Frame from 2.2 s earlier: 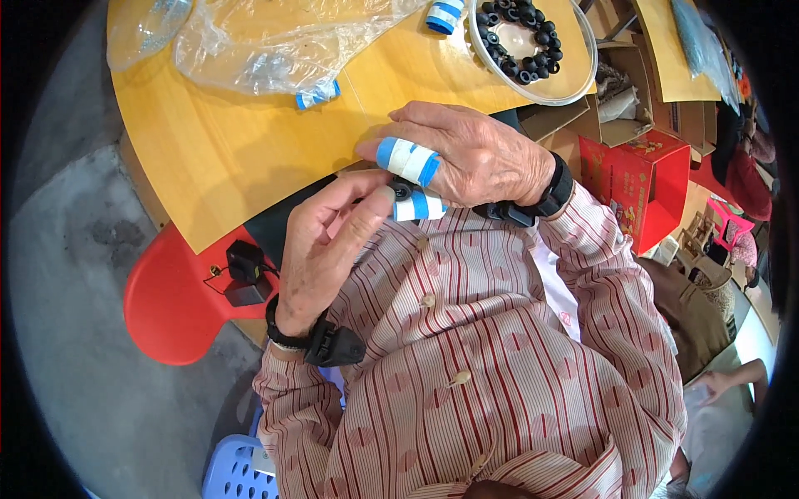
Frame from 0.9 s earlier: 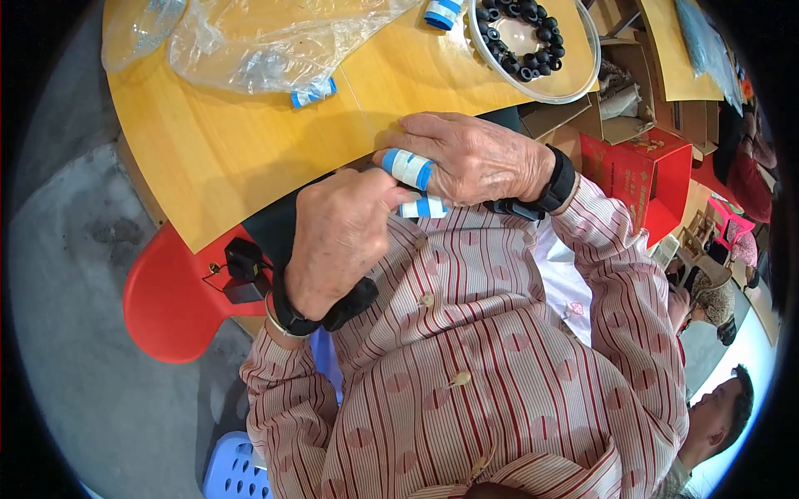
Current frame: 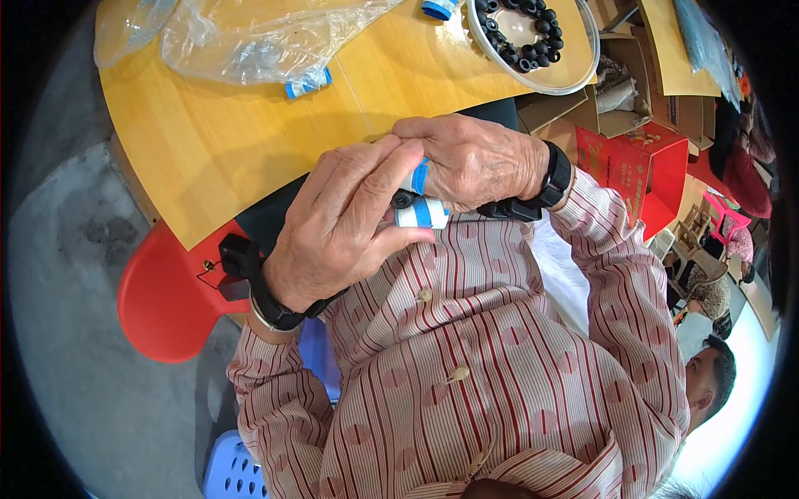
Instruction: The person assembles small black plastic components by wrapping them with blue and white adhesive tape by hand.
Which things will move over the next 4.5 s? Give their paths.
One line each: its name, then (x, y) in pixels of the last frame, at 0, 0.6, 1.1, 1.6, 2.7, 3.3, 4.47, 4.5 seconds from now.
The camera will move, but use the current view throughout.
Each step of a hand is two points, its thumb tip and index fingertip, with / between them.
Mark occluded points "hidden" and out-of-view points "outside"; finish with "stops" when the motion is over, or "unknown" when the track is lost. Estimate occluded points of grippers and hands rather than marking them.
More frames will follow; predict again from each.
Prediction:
small black plastic component: (402, 198) (386, 146) (388, 147) (394, 144) (398, 149) (400, 160) stops
left hand: (421, 237)/(412, 148) (392, 161)/(388, 147) (391, 160)/(391, 150) (384, 151)/(391, 136) (387, 168)/(392, 142) (401, 180)/(385, 152) (395, 168)/(386, 156) (394, 167)/(385, 156)
right hand: (421, 187)/(436, 163) (406, 149)/(362, 99) (400, 157)/(351, 102) (391, 177)/(344, 88) (413, 160)/(393, 131) (421, 162)/(409, 141) (424, 174)/(408, 152) (423, 174)/(407, 152)

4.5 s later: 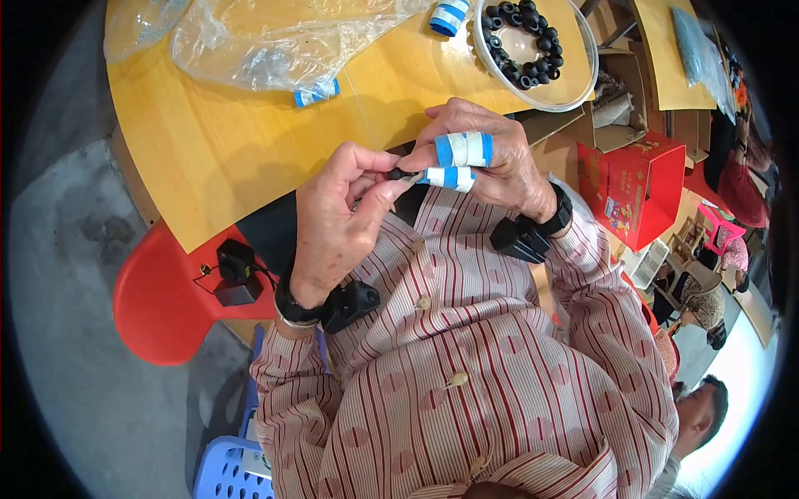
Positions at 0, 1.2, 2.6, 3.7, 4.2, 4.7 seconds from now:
right hand: (425, 187)/(410, 165) (417, 183)/(398, 145) (429, 175)/(422, 154) (430, 180)/(423, 159) (423, 181)/(415, 163) (417, 163)/(412, 146)

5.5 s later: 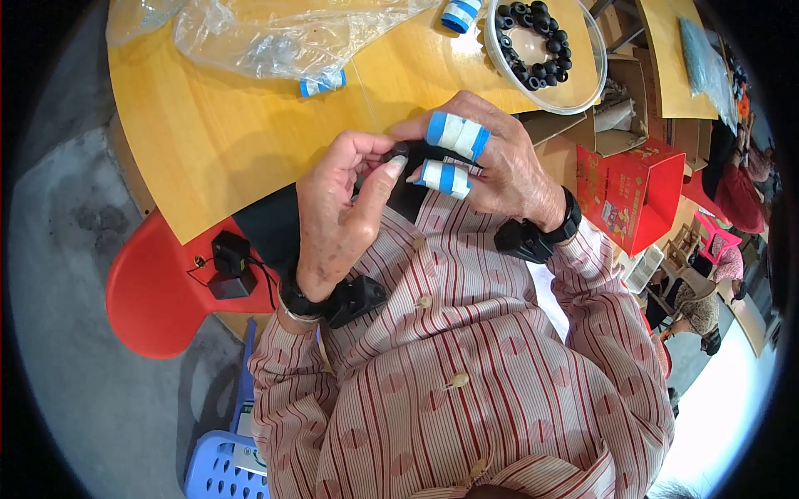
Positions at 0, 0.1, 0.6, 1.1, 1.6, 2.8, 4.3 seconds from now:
small black plastic component: (396, 152) (397, 154) (420, 161) (423, 156) (431, 155) (430, 165) (420, 182)
left hand: (392, 167)/(390, 148) (394, 168)/(392, 149) (409, 169)/(411, 155) (411, 163)/(411, 155) (419, 159)/(424, 151) (418, 161)/(428, 158) (441, 243)/(419, 123)
right hand: (423, 176)/(403, 129) (417, 182)/(394, 112) (412, 169)/(370, 92) (423, 153)/(389, 91) (433, 153)/(396, 91) (416, 175)/(393, 121) (402, 218)/(391, 159)

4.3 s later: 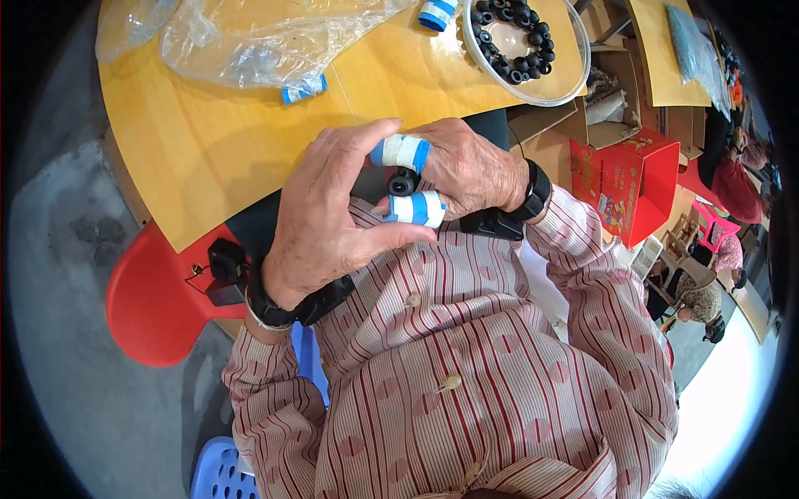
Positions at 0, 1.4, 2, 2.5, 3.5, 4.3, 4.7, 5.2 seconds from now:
small black plastic component: (403, 182) (392, 169) (393, 167) (398, 160) (413, 171) (407, 173) (408, 177) (402, 168)
left hand: (426, 242)/(397, 124) (406, 183)/(386, 166) (399, 177)/(382, 158) (400, 174)/(384, 160) (396, 175)/(390, 171) (370, 177)/(359, 154) (394, 180)/(399, 173) (385, 170)/(390, 165)
right hand: (387, 218)/(373, 160) (398, 174)/(349, 121) (400, 167)/(351, 112) (402, 163)/(359, 108) (408, 173)/(369, 127) (403, 187)/(368, 134) (395, 193)/(353, 135) (386, 190)/(340, 113)

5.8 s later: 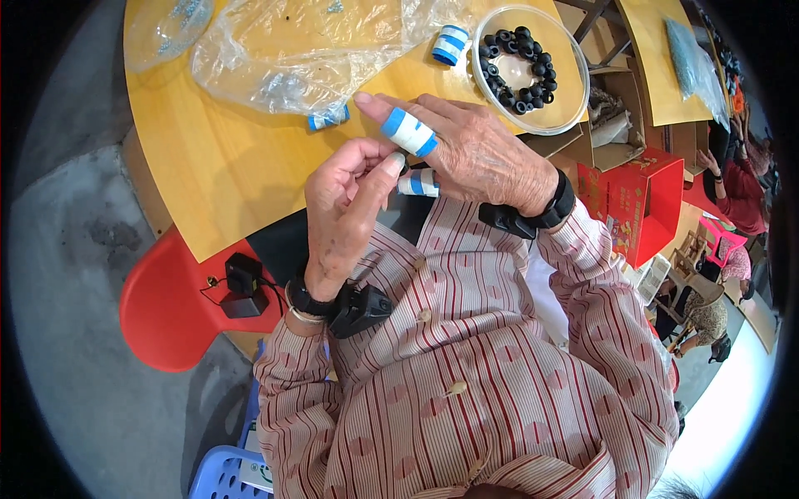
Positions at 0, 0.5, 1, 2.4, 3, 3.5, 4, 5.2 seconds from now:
small black plastic component: (404, 163) (400, 137) (409, 155) (408, 160) (407, 167) (408, 171) (412, 173) (411, 166)
left hand: (394, 161)/(399, 155) (395, 143)/(396, 133) (400, 153)/(406, 139) (391, 152)/(397, 149) (397, 161)/(398, 157) (397, 172)/(399, 158) (400, 167)/(404, 159) (403, 161)/(407, 151)
right hand: (412, 174)/(367, 93) (447, 116)/(418, 66) (418, 145)/(406, 129) (421, 152)/(413, 138) (414, 156)/(405, 146) (415, 159)/(408, 148) (419, 163)/(414, 148) (425, 170)/(412, 144)

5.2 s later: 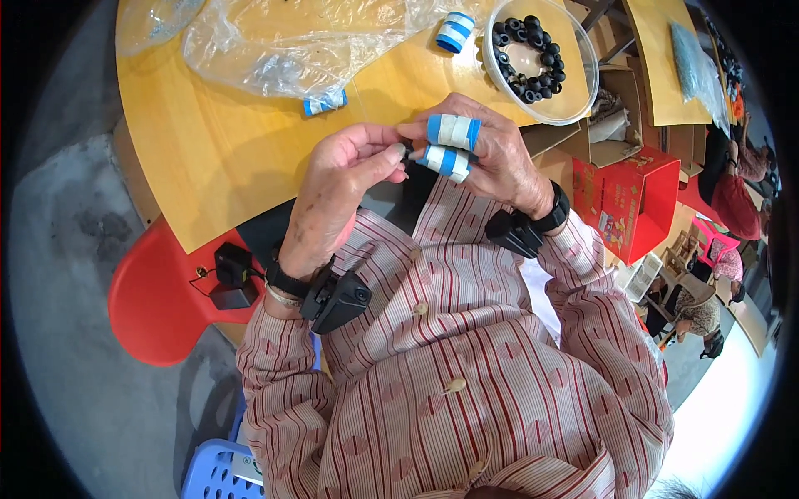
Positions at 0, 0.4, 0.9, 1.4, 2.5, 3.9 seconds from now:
small black plastic component: (407, 155) (409, 151) (407, 155) (415, 156) (428, 173) (418, 167)
left hand: (399, 149)/(404, 140) (403, 145)/(407, 137) (399, 146)/(404, 141) (404, 148)/(407, 144) (414, 171)/(391, 134) (425, 182)/(404, 166)
right hand: (422, 159)/(410, 132) (423, 161)/(404, 131) (424, 168)/(400, 128) (408, 166)/(382, 94) (422, 172)/(409, 140) (417, 171)/(396, 129)

